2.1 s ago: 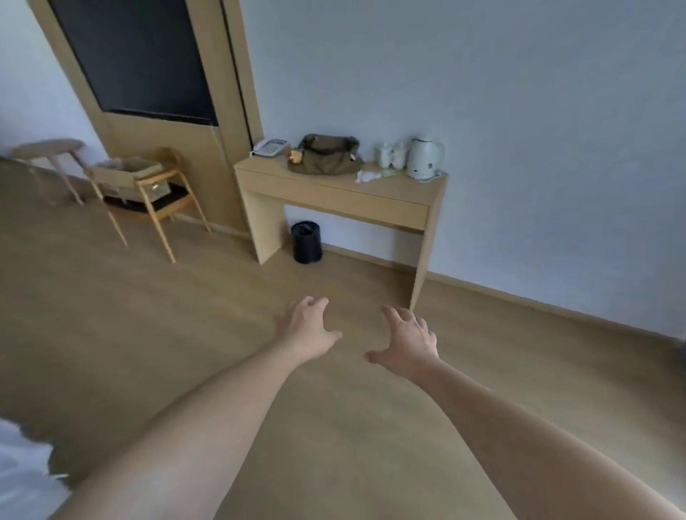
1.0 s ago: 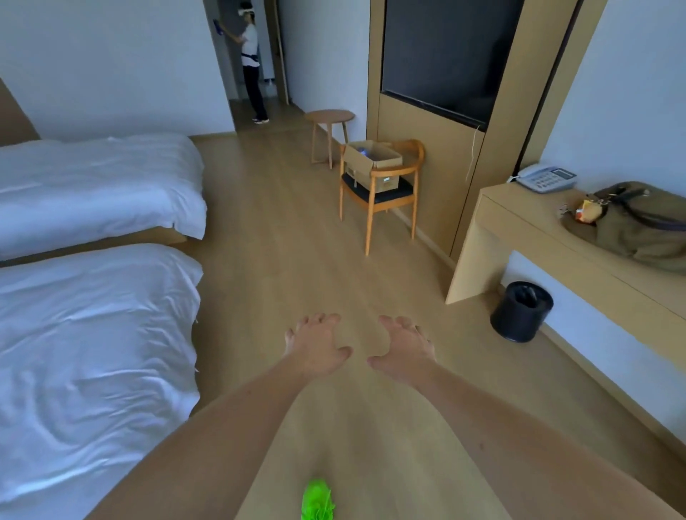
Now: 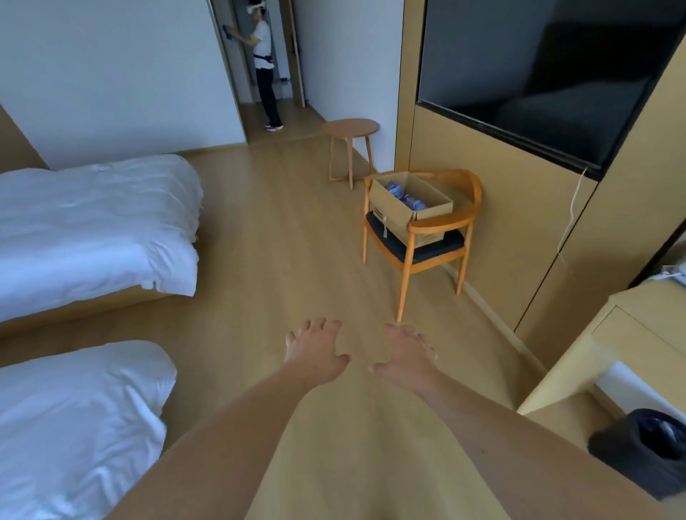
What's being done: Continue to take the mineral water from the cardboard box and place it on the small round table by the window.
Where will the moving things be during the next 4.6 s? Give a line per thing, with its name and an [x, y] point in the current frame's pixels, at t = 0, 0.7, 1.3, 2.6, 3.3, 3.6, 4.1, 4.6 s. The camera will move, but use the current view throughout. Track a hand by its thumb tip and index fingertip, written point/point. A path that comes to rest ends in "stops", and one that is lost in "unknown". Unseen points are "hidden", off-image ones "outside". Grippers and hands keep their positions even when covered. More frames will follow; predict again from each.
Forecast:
clear water bottle with blue cap: [394, 190] [394, 190] [394, 190] [394, 190] [399, 195] [396, 191] [392, 185] [413, 149]
clear water bottle with blue cap: hidden hidden hidden [401, 188] [406, 212] [393, 205] [403, 207] [424, 158]
left hand: [349, 355]/[337, 321] [344, 231]/[343, 218] [353, 189]/[354, 183] [399, 182]/[405, 181] [399, 200]/[401, 200] [399, 198]/[401, 199] [400, 190]/[400, 186] [419, 149]/[419, 160]
right hand: [371, 365]/[384, 330] [355, 238]/[365, 224] [364, 195]/[375, 187] [393, 188]/[406, 191] [390, 209]/[401, 207] [394, 206]/[401, 207] [396, 199]/[412, 211] [415, 157]/[417, 160]

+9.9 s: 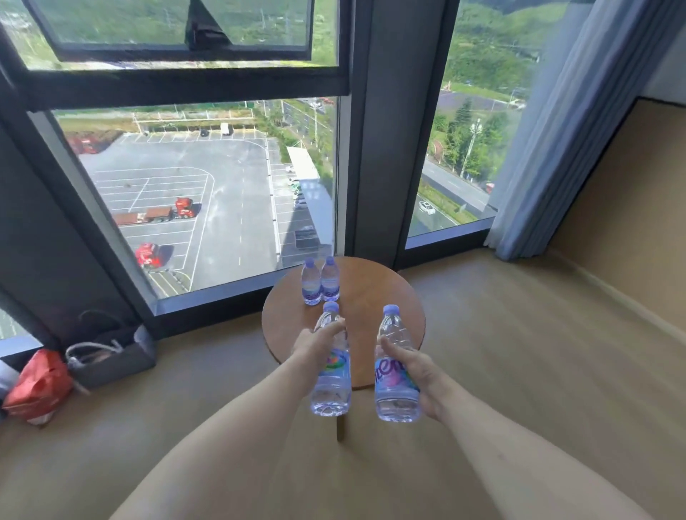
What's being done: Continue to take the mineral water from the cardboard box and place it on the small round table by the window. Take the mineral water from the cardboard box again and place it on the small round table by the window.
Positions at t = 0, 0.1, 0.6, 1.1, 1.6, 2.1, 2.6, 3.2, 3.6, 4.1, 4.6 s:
clear water bottle with blue cap: [331, 362] [331, 338] [351, 291] [372, 261] [357, 261] [355, 264] [354, 265] [354, 268] [354, 268] hidden hidden
clear water bottle with blue cap: [396, 367] [389, 341] [388, 297] [393, 270] [375, 271] [370, 271] [369, 266] [368, 260] [372, 249] hidden hidden
left hand: [346, 320]/[325, 335] [346, 300]/[325, 314] [370, 280]/[350, 272] [382, 259]/[363, 252] [362, 264]/[351, 257] [349, 260]/[352, 258] [350, 259]/[349, 257] [361, 257]/[352, 254] [336, 225]/[323, 214] [259, 263]/[222, 256] outside
right hand: [376, 344]/[375, 354] [370, 319]/[370, 332] [375, 298]/[387, 290] [389, 272]/[389, 264] [373, 277]/[372, 266] [364, 277]/[368, 264] [365, 265]/[369, 260] [365, 259]/[366, 248] [349, 236]/[345, 220] [283, 266]/[256, 242] outside

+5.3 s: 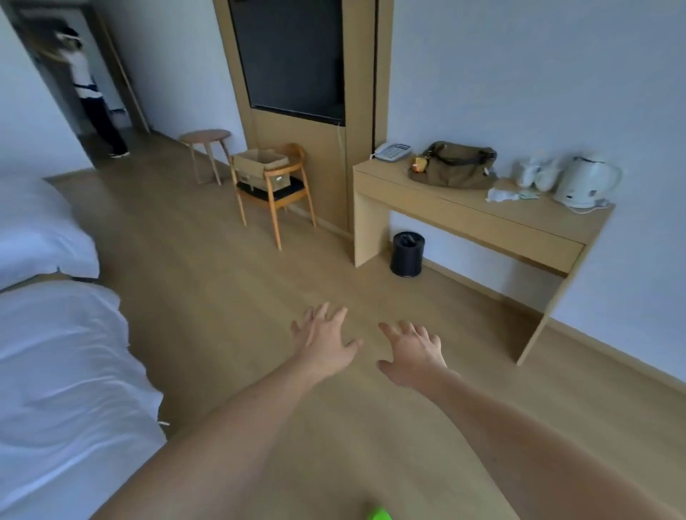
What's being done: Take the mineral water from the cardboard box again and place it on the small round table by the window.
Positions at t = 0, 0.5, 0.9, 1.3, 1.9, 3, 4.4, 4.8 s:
clear water bottle with blue cap: hidden hidden hidden hidden hidden hidden [263, 161] [271, 172]
left hand: [361, 337]/[343, 305] [274, 259]/[254, 246] [225, 225]/[212, 217] [208, 203]/[197, 198] [209, 166]/[200, 163] [214, 142]/[212, 140] [256, 157]/[261, 159] [257, 171]/[261, 173]
right hand: [377, 361]/[381, 321] [289, 267]/[286, 245] [244, 233]/[246, 217] [223, 201]/[227, 190] [223, 168]/[225, 162] [222, 147]/[226, 143] [257, 159]/[264, 162] [264, 172]/[269, 173]

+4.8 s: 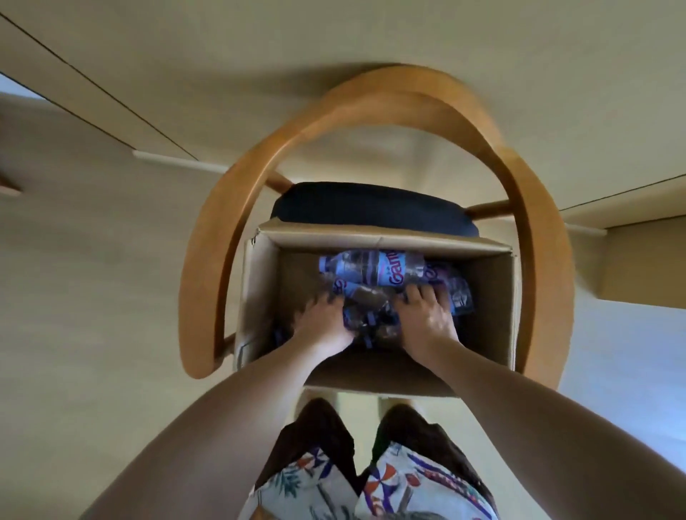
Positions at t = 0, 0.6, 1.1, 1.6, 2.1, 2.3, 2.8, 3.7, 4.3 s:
clear water bottle with blue cap: [324, 324] [331, 326] [334, 330] [339, 312] [393, 211] [503, 166] outside outside outside
clear water bottle with blue cap: [421, 305] [425, 311] [425, 320] [414, 309] [508, 212] [593, 209] outside outside outside
left hand: [356, 330]/[342, 297] [342, 336]/[342, 305] [340, 353]/[343, 329] [351, 338]/[341, 293] [469, 223]/[426, 168] [617, 165]/[543, 106] outside unknown
right hand: [405, 332]/[394, 297] [408, 334]/[398, 297] [412, 334]/[393, 297] [416, 333]/[414, 292] [466, 222]/[525, 154] [545, 201]/[642, 141] outside outside unknown

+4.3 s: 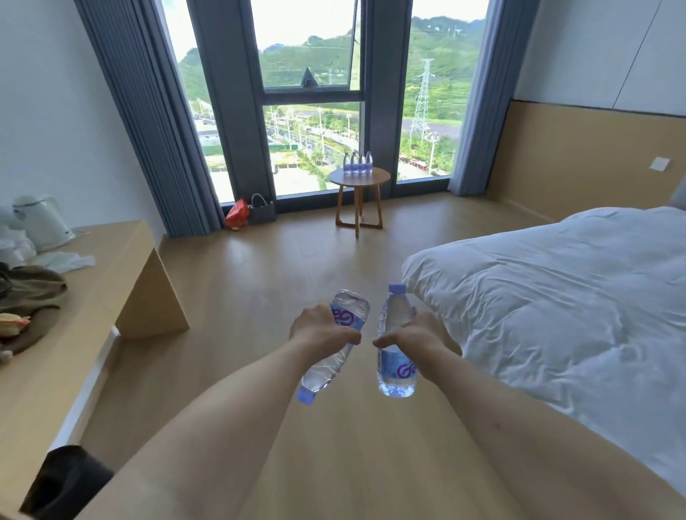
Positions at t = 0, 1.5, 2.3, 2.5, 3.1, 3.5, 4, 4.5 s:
clear water bottle with blue cap: [334, 345] [333, 193] [334, 167] [337, 160] [335, 151] [336, 148] [344, 152] [349, 155]
clear water bottle with blue cap: [397, 343] [358, 192] [354, 169] [358, 161] [352, 153] [350, 149] [357, 151] [362, 156]
left hand: [362, 335]/[339, 319] [344, 187]/[336, 185] [344, 164]/[339, 164] [347, 157]/[341, 157] [342, 149]/[339, 150] [342, 145]/[340, 147] [350, 149]/[346, 153] [352, 156]/[348, 155]
right hand: [372, 342]/[394, 321] [347, 190]/[359, 186] [347, 167]/[357, 163] [350, 159]/[360, 155] [346, 152]/[355, 149] [345, 146]/[353, 145] [353, 150]/[359, 148] [358, 155]/[363, 156]

